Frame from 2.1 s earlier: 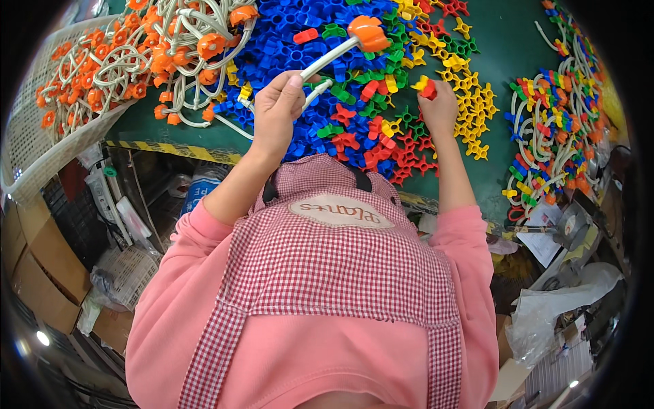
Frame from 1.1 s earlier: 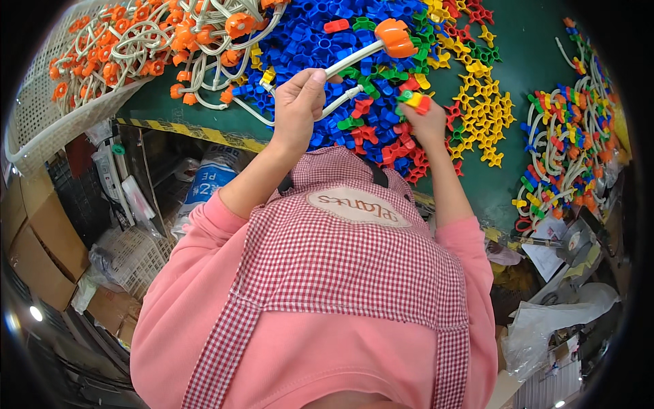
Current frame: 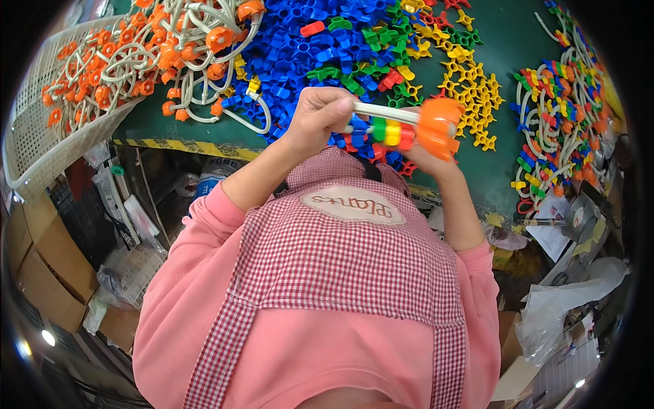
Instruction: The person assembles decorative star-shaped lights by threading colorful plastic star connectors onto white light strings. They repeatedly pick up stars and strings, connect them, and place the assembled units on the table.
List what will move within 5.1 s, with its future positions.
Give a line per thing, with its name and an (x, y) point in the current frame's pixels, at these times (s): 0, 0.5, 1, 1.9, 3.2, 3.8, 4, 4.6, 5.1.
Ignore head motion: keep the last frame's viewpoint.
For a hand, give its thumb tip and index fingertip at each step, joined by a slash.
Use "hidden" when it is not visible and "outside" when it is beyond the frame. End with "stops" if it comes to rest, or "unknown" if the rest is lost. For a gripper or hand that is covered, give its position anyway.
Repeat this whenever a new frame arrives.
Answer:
white string with orange cap: (388, 112) (351, 48) (556, 137) hidden hidden hidden hidden hidden hidden
bundle of strings threaded with stars: (557, 118) (557, 118) (557, 118) (563, 108) hidden hidden hidden (587, 76) (587, 76)
left hand: (343, 95)/(355, 113) (327, 59)/(357, 72) (368, 87)/(376, 84) (344, 89)/(352, 86) (350, 52)/(356, 54) (342, 60)/(350, 61) (346, 58)/(354, 59) (334, 76)/(343, 74) (292, 54)/(292, 44)
right hand: (386, 143)/(388, 117) (419, 126)/(416, 117) (539, 138)/(555, 144) (516, 123)/(525, 108) unknown

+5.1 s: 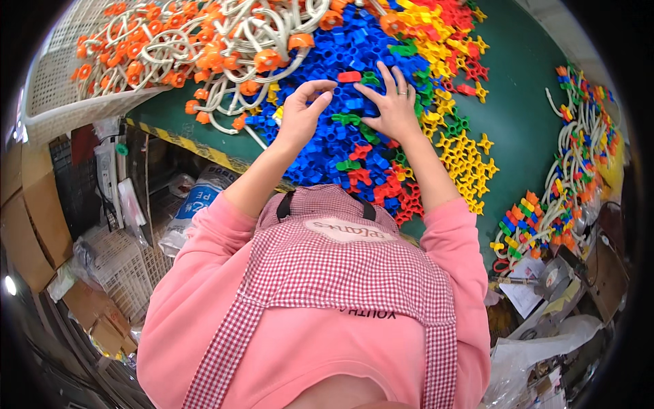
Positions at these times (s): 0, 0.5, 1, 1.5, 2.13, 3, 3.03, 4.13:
white string with orange cap: hidden (266, 24) (268, 28) (330, 98) (356, 112) (376, 97) (378, 96) (397, 133)
stack of colorful plastic stars: hidden hidden hidden hidden (444, 186) (441, 188) (448, 182) (424, 190)
white string with orange cap: hidden hidden hidden (291, 71) (369, 94) stops
left hand: (328, 96)/(330, 86) (278, 25)/(277, 22) (282, 50)/(278, 28) (336, 115)/(342, 98) (340, 160)/(350, 145) (365, 105)/(371, 91) (364, 105)/(370, 92) (396, 139)/(394, 132)
right hand: (370, 117)/(364, 89) (424, 162)/(424, 149) (429, 168)/(451, 153) (429, 178)/(440, 162) (437, 189)/(447, 184) (441, 189)/(449, 180) (444, 186)/(452, 178) (420, 193)/(425, 182)

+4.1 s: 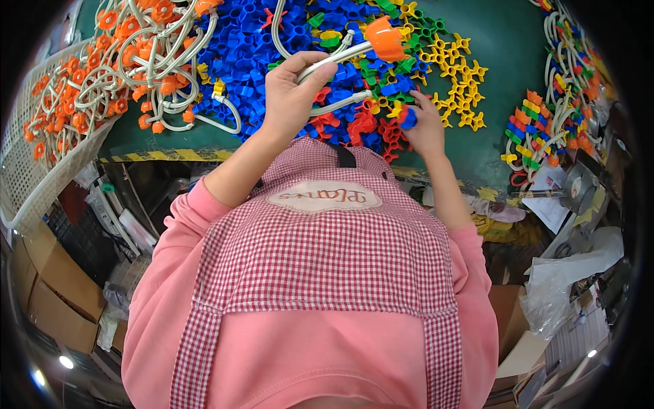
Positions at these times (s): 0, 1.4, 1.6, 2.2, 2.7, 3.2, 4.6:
white string with orange cap: (335, 59) (316, 40) (333, 20) (530, 46) stops
stack of colorful plastic stars: (404, 115) (356, 117) (367, 100) (531, 41) stops
white string with orange cap: (277, 36) (277, 36) (277, 36) (283, 47) (271, 42) (306, 68) (355, 98)
stack of colorful plastic stars: hidden hidden hidden hidden (428, 98) (409, 93) (412, 116)
left hand: (335, 68)/(332, 60) (302, 47)/(326, 54) (317, 30)/(343, 34) (286, 18)/(276, 10) (282, 37)/(282, 27) (319, 67)/(319, 57) (366, 105)/(367, 92)
right hand: (403, 119)/(404, 105) (392, 122)/(391, 102) (410, 91)/(405, 82) (421, 75)/(425, 61) (428, 107)/(431, 93) (402, 96)/(411, 85) (400, 123)/(403, 109)

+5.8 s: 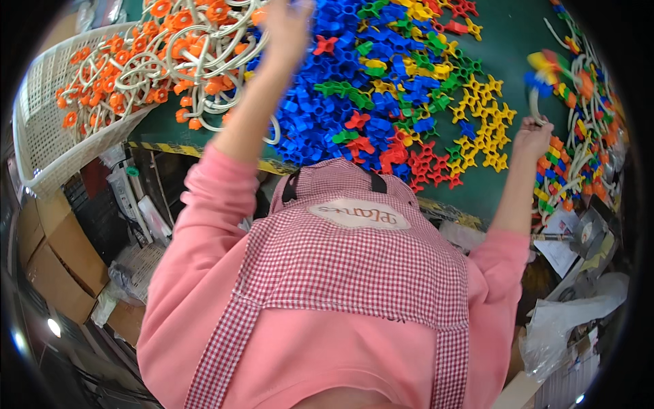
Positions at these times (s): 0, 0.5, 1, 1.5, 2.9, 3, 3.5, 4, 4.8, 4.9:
white string with orange cap: (552, 80) (542, 104) (542, 104) (542, 104) (542, 104) (542, 104) (542, 104) (542, 104) hidden hidden
stack of colorful plastic stars: (546, 74) (553, 104) (553, 104) (553, 104) (553, 104) (553, 104) (553, 104) (553, 104) hidden hidden
white string with orange cap: hidden (286, 21) (334, 95) (347, 75) (388, 97) (393, 96) (396, 100) (402, 106) (539, 104) (539, 104)
stack of colorful plastic stars: hidden hidden (452, 124) (439, 140) (442, 138) (435, 145) (422, 141) (397, 144) hidden hidden
white string with orange cap: hidden hidden hidden hidden hidden hidden hidden hidden (216, 27) (284, 37)
left hand: outside (300, 44)/(297, 37) (335, 107)/(338, 86) (322, 83)/(327, 71) (368, 99)/(371, 94) (375, 99)/(379, 96) (369, 96)/(380, 98) (369, 100)/(386, 105) (233, 31)/(230, 30) (299, 61)/(292, 53)
right hand: (548, 121)/(539, 111) (429, 103)/(427, 86) (451, 131)/(453, 123) (443, 148)/(443, 135) (433, 144)/(442, 135) (425, 155)/(432, 144) (414, 153)/(421, 138) (400, 159)/(405, 135) (503, 119)/(509, 112) (466, 117)/(465, 104)

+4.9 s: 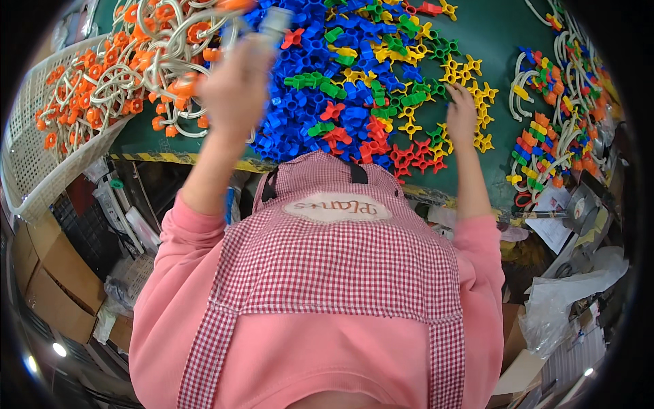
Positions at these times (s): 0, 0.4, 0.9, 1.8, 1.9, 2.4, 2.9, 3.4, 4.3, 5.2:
white string with orange cap: (250, 31) (310, 55) (320, 44) (354, 112) (354, 117) (358, 111) (350, 118) (340, 111) (336, 103) (362, 58)
stack of colorful plastic stars: hidden (423, 104) (415, 75) (421, 156) (421, 159) (418, 140) (392, 138) (356, 132) (362, 133) (380, 133)
left hand: (267, 53)/(259, 46) (319, 80)/(319, 61) (313, 49)/(313, 36) (348, 106)/(342, 95) (346, 111)/(340, 97) (364, 110)/(361, 99) (361, 114)/(363, 101) (339, 107)/(337, 94) (335, 98)/(335, 87) (352, 65)/(371, 63)
right hand: (449, 101)/(447, 88) (427, 114)/(428, 99) (417, 82)/(419, 68) (419, 162)/(427, 150) (416, 163)/(424, 153) (422, 140)/(415, 131) (387, 148)/(390, 130) (418, 119)/(428, 107) (453, 117)/(461, 105) (416, 118)/(411, 113)

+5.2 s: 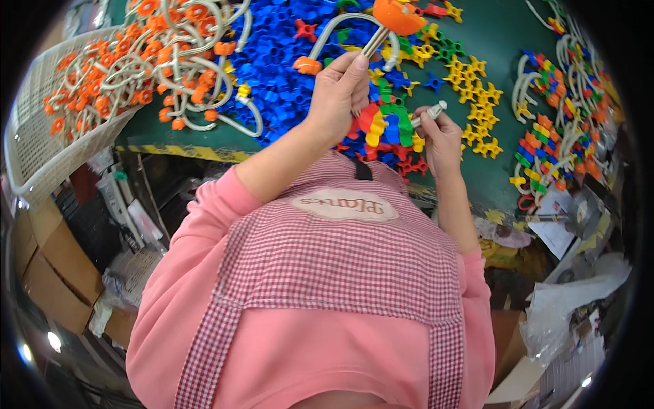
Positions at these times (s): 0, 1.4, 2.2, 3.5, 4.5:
white string with orange cap: (371, 49) (530, 92) stops
white string with orange cap: (345, 18) (324, 79) (352, 92) (356, 85) hidden
stack of colorful plastic stars: hidden (424, 169) (415, 128) (416, 119) hidden
left hand: (360, 58)/(379, 59) (319, 85)/(323, 66) (345, 99)/(348, 83) (362, 92)/(369, 78) (282, 30)/(276, 27)
right hand: (422, 115)/(417, 110) (424, 178)/(431, 167) (405, 129)/(414, 121) (402, 134)/(408, 105) (445, 100)/(448, 84)

